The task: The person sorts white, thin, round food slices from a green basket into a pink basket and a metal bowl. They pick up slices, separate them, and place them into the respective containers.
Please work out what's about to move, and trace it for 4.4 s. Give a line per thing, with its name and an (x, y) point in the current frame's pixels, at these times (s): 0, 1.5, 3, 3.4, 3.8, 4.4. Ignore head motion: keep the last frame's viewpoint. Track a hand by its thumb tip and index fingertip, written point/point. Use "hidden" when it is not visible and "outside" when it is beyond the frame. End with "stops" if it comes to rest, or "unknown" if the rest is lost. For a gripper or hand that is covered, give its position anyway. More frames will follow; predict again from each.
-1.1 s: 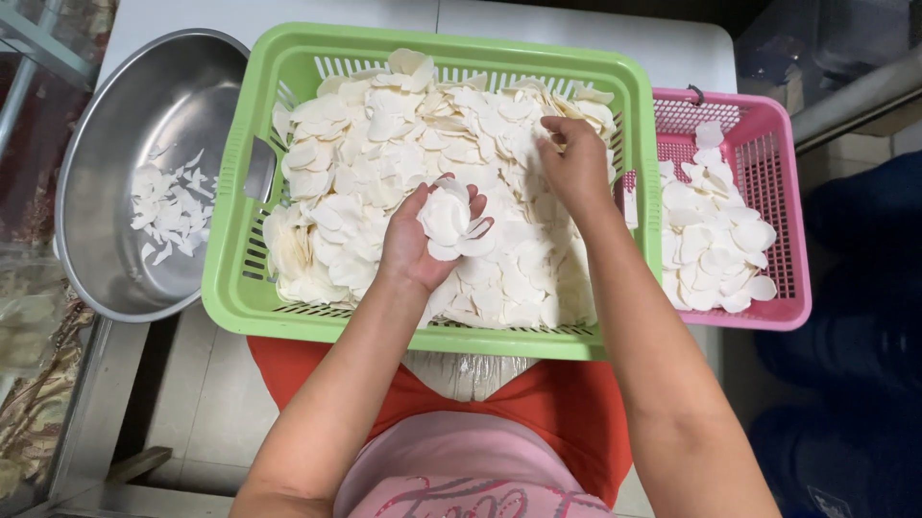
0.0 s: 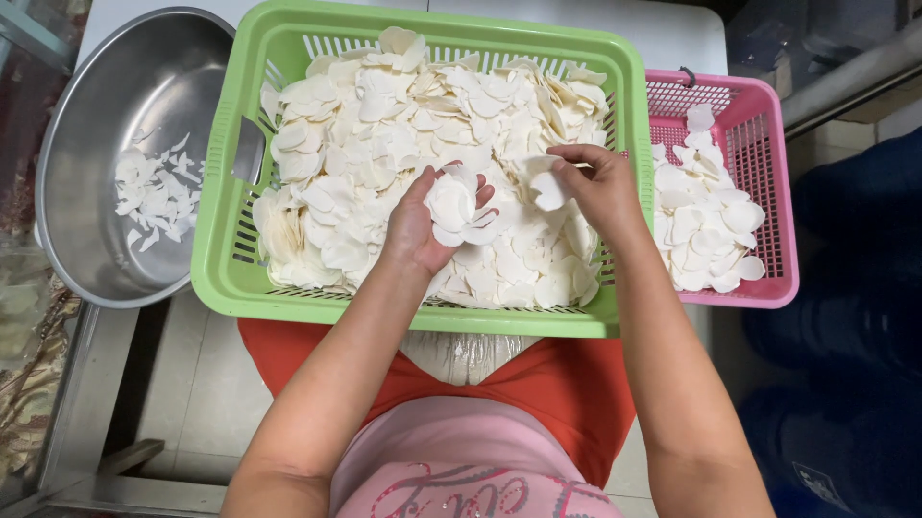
handful of white round slices: (457, 207) (474, 201) (730, 200) (692, 182) hidden hidden
small clump of white slices: (547, 181) (544, 156) hidden hidden hidden hidden
left hand: (428, 167)/(456, 163) (430, 155)/(471, 151) (469, 150)/(461, 119) (433, 177)/(436, 160) (437, 134)/(426, 111) (466, 176)/(465, 147)
right hand: (558, 168)/(554, 152) (561, 161)/(557, 142) (769, 183)/(751, 158) (671, 177)/(699, 150) (511, 233)/(511, 208) (487, 117)/(498, 80)

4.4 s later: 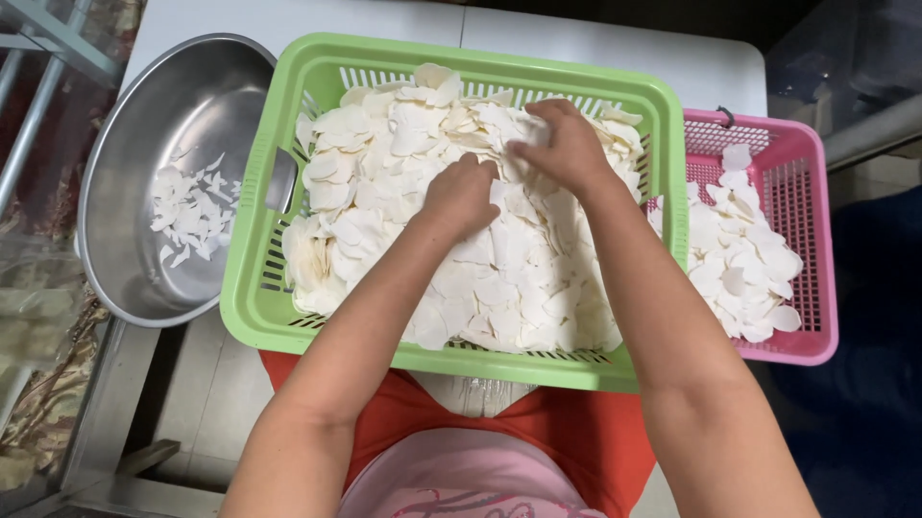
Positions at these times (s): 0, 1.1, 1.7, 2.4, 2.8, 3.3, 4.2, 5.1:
thin white round slices: hidden (424, 102) (423, 117) (499, 199) (524, 218) (534, 226) hidden hidden
small stack of white slices: hidden (583, 212) (591, 225) (554, 229) (557, 238) (573, 245) hidden hidden
left hand: (489, 209)/(490, 178) (411, 114)/(408, 89) (419, 127)/(419, 92) (502, 196)/(502, 185) (554, 246)/(534, 187) (542, 234)/(539, 196) (752, 259)/(789, 205) (456, 196)/(459, 182)
right hand: (514, 148)/(527, 110) (599, 212)/(601, 194) (583, 222)/(581, 202) (565, 227)/(561, 220) (568, 239)/(566, 233) (588, 245)/(594, 224) (830, 289)/(862, 278) (592, 233)/(572, 221)

